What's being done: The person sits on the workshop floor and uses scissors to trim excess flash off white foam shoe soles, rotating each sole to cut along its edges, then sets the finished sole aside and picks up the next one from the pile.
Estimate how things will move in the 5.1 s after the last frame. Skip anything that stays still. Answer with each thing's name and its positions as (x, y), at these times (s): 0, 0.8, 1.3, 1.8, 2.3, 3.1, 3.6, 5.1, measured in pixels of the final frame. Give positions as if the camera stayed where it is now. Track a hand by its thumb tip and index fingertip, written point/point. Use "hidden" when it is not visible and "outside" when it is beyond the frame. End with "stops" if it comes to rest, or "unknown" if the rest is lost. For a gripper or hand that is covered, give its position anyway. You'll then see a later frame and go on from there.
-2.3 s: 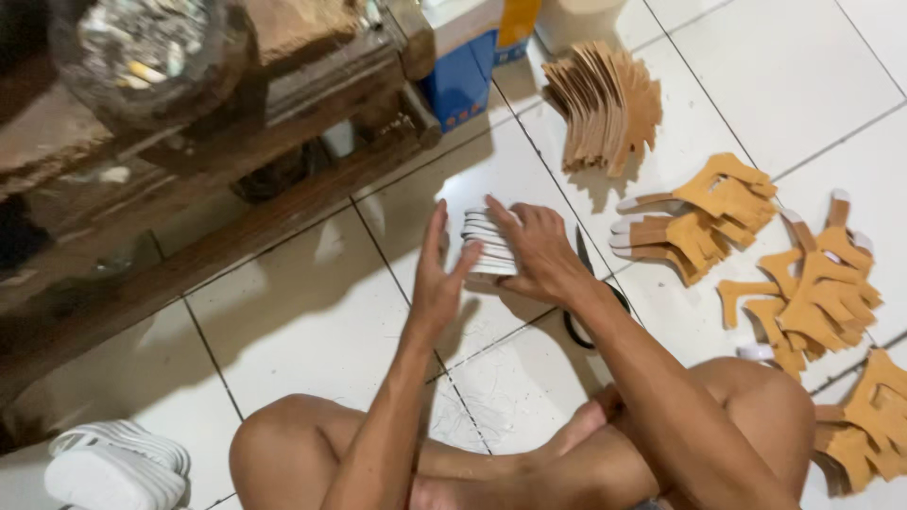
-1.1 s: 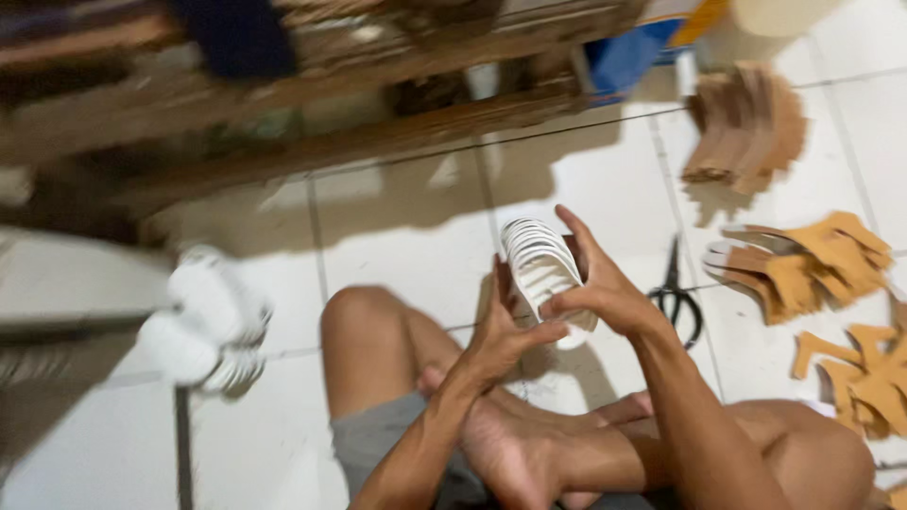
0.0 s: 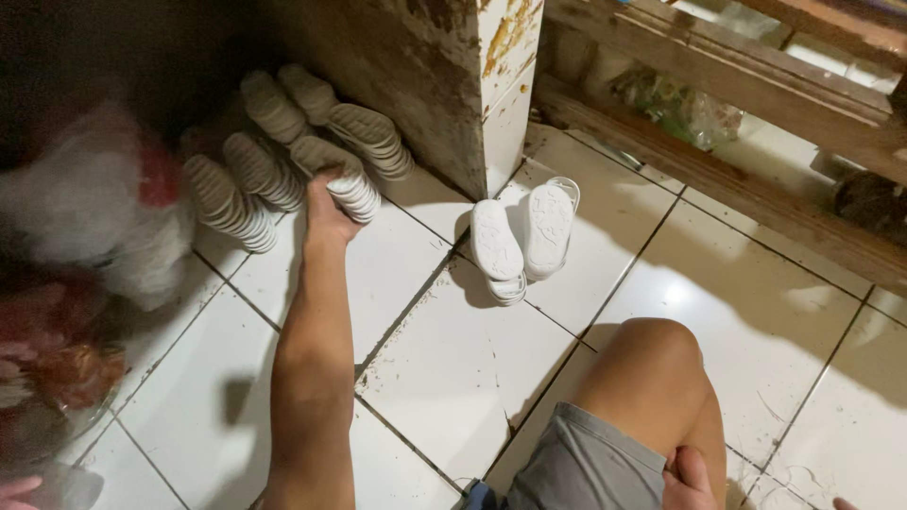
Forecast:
small stack of white foam soles: (497, 249) (497, 249) (497, 249) (500, 250) (498, 259) (410, 269) (376, 278) (385, 278)
left hand: (347, 129)/(359, 132) (323, 115)/(341, 125) (430, 231)/(429, 226) (473, 208)/(504, 234) (518, 237)/(512, 236) (420, 292)/(379, 234) (395, 311)/(350, 258) (721, 410)/(728, 351)
right hand: (678, 416)/(664, 419) (665, 436)/(668, 445) outside outside outside outside outside outside

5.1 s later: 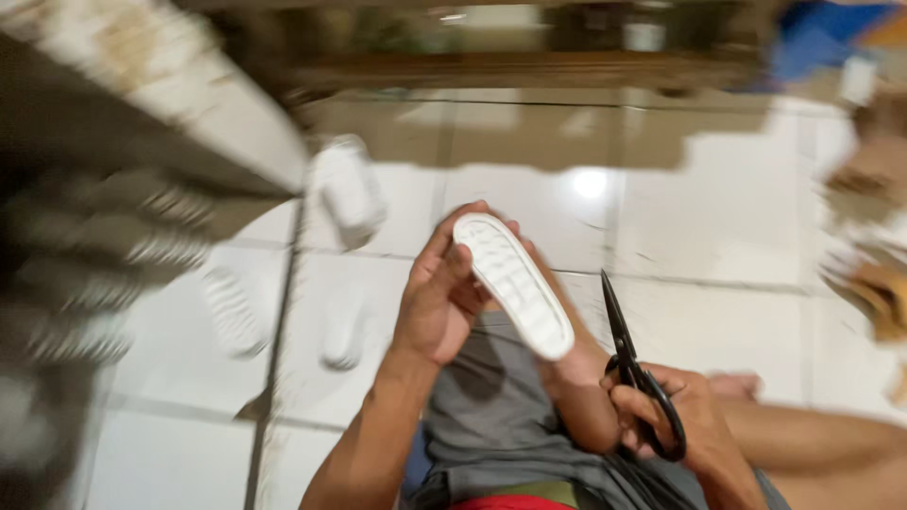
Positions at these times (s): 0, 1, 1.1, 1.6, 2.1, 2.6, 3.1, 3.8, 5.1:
black scissors: (632, 371) (715, 387) (715, 387) (728, 401) (737, 395) (745, 401) (751, 406) (722, 406) (705, 418)
white foam sole: (513, 285) (679, 379) (672, 388) (690, 385) (676, 405) (639, 406) (569, 359) (637, 393) (583, 335)
left hand: (465, 247)/(480, 201) (665, 350)/(659, 292) (666, 356)/(663, 304) (678, 348)/(670, 295) (676, 349)/(684, 333) (665, 336)/(669, 388) (656, 303)/(664, 375) (637, 300)/(672, 377) (634, 417)/(631, 308)
right hand: (621, 386)/(614, 391) (700, 430)/(729, 405) (703, 424)/(736, 403) (724, 442)/(753, 421) (730, 428)/(751, 420) (736, 434)/(769, 431) (723, 443)/(763, 437) (707, 438)/(747, 432) (669, 461)/(712, 439)

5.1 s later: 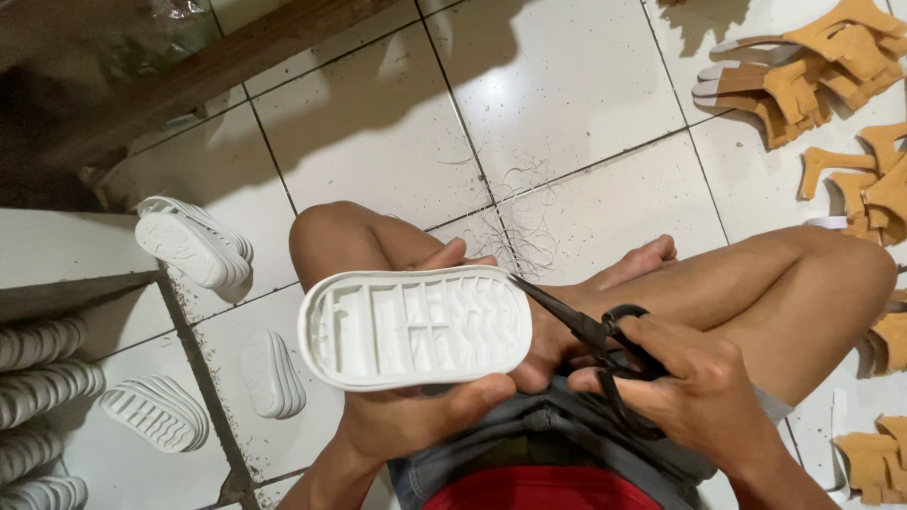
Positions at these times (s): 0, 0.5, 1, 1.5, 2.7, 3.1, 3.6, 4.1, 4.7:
black scissors: (592, 334) (580, 328) (567, 304) (568, 307) (587, 265) (578, 326) (580, 334) (546, 314) (562, 281)
white foam sole: (415, 329) (468, 309) (483, 296) (508, 330) (482, 357) (381, 343) (451, 308) (468, 312) (488, 281)
left hand: (495, 388)/(458, 271) (514, 401)/(493, 276) (427, 315)/(428, 217) (465, 330)/(455, 252) (538, 359)/(526, 300) (473, 344)/(430, 256) (500, 380)/(469, 274) (482, 389)/(501, 314) (485, 290)/(497, 264)
right hand: (583, 384)/(617, 342) (575, 369)/(616, 345) (580, 325)/(596, 304) (589, 332)/(604, 307) (569, 310)/(556, 319) (571, 381)/(596, 319) (572, 378)/(603, 352) (561, 345)/(569, 312) (538, 322)/(536, 317)

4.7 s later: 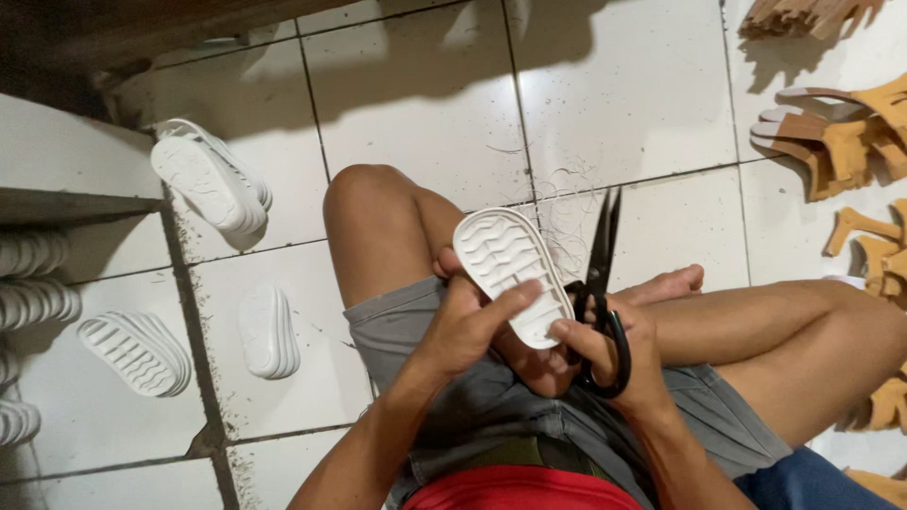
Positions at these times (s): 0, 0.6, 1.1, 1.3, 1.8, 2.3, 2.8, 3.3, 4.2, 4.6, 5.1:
black scissors: (597, 290) (612, 203) (593, 231) (572, 257) (634, 269) (636, 348) (622, 328) (614, 312) (635, 337) (642, 339) (650, 346)
white foam sole: (513, 276) (605, 106) stops
white foam sole: hidden (124, 357) (107, 350) (231, 292) (562, 300) (553, 269) (586, 300) (579, 346) (556, 403) (542, 404) (511, 403)
left hand: (530, 287)/(542, 262) (284, 296)/(243, 285) (143, 332)/(58, 351) (219, 269)/(193, 262) (517, 303)/(520, 219) (474, 262)/(471, 147) (540, 295)/(527, 195) (539, 311)/(533, 237) (511, 302)/(558, 299) (527, 284)/(575, 329) (538, 273)/(579, 341)
right hand: (565, 327)/(561, 322) (588, 208)/(575, 216) (564, 260)/(564, 254) (548, 271)/(546, 274) (614, 311)/(590, 303) (611, 402)/(642, 346) (631, 355)/(650, 336) (625, 349)/(652, 324) (632, 369)/(675, 356) (628, 372)/(682, 365) (634, 381)/(685, 365)

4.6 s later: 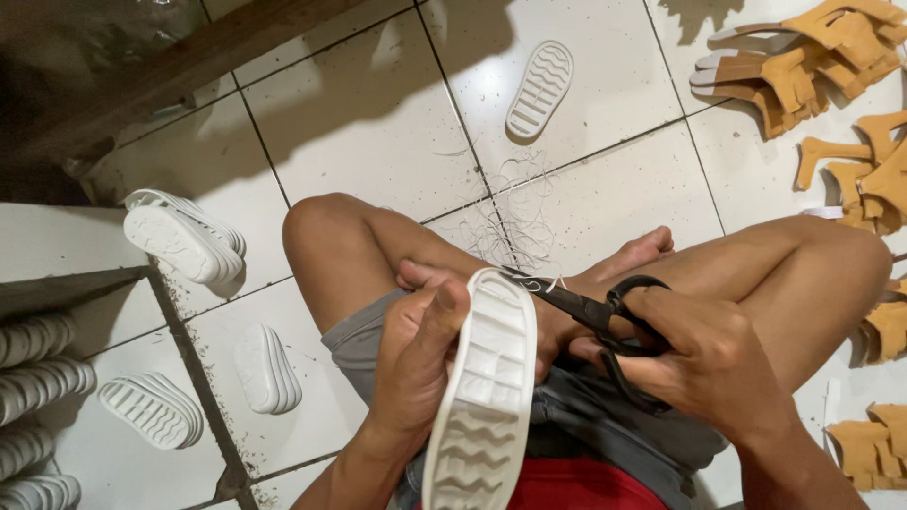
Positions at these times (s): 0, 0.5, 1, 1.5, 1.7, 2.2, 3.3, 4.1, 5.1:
black scissors: (595, 313) (605, 318) (607, 282) (607, 333) (607, 334) (615, 345) (599, 312) (597, 325) (605, 321)
white foam sole: (483, 397) (458, 400) (477, 361) (399, 321) (408, 343) (433, 290) (489, 340) (516, 321) (509, 389)
left hand: (445, 285)/(515, 317) (462, 271)/(523, 328) (534, 341)/(544, 304) (493, 351)/(470, 273) (506, 368)/(487, 289) (492, 370)/(446, 243) (500, 446)/(537, 364) (480, 334)/(473, 234) (472, 335)/(523, 304)
right hand: (588, 348)/(636, 331) (595, 356)/(641, 331) (577, 335)/(569, 325) (594, 397)/(615, 333) (587, 393)/(630, 355) (600, 389)/(648, 356) (576, 346)/(587, 308) (601, 366)/(628, 326) (597, 359)/(640, 328)

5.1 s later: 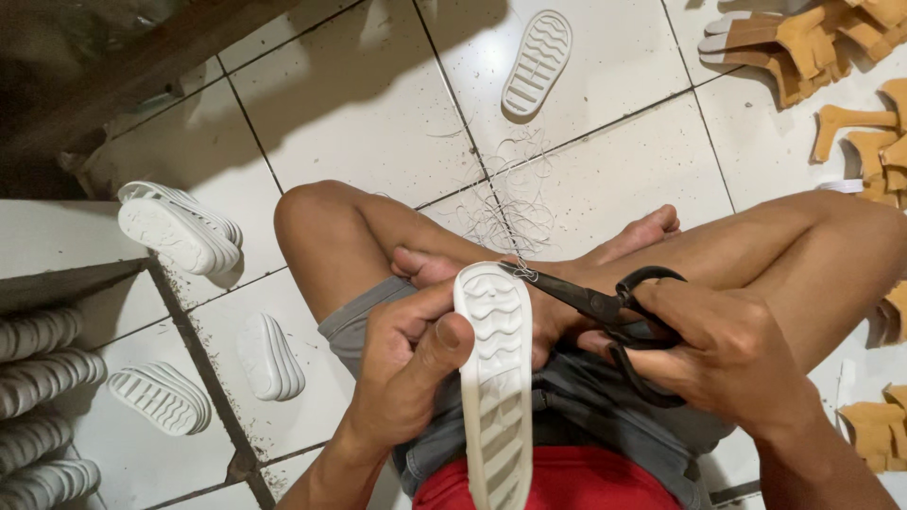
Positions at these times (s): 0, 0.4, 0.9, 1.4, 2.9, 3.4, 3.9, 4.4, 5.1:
black scissors: (602, 307) (603, 307) (605, 309) (614, 301) (605, 324) (610, 321) (589, 316) (589, 283) (554, 179)
white foam sole: (496, 382) (486, 388) (482, 387) (446, 369) (405, 370) (414, 332) (488, 315) (481, 293) (531, 63)
left hand: (454, 329)/(513, 293) (461, 315)/(526, 322) (484, 323)/(526, 340) (436, 264)/(515, 314) (503, 395)/(435, 244) (489, 388)/(462, 264) (528, 398)/(530, 307) (474, 265)/(505, 259) (300, 273)/(298, 252)
right hand: (594, 347)/(639, 315) (594, 346)/(647, 320) (604, 350)/(649, 312) (601, 352)/(615, 303) (585, 379)/(624, 340) (593, 354)/(648, 324) (582, 344)/(633, 325) (571, 322)/(562, 313) (529, 182)/(522, 192)

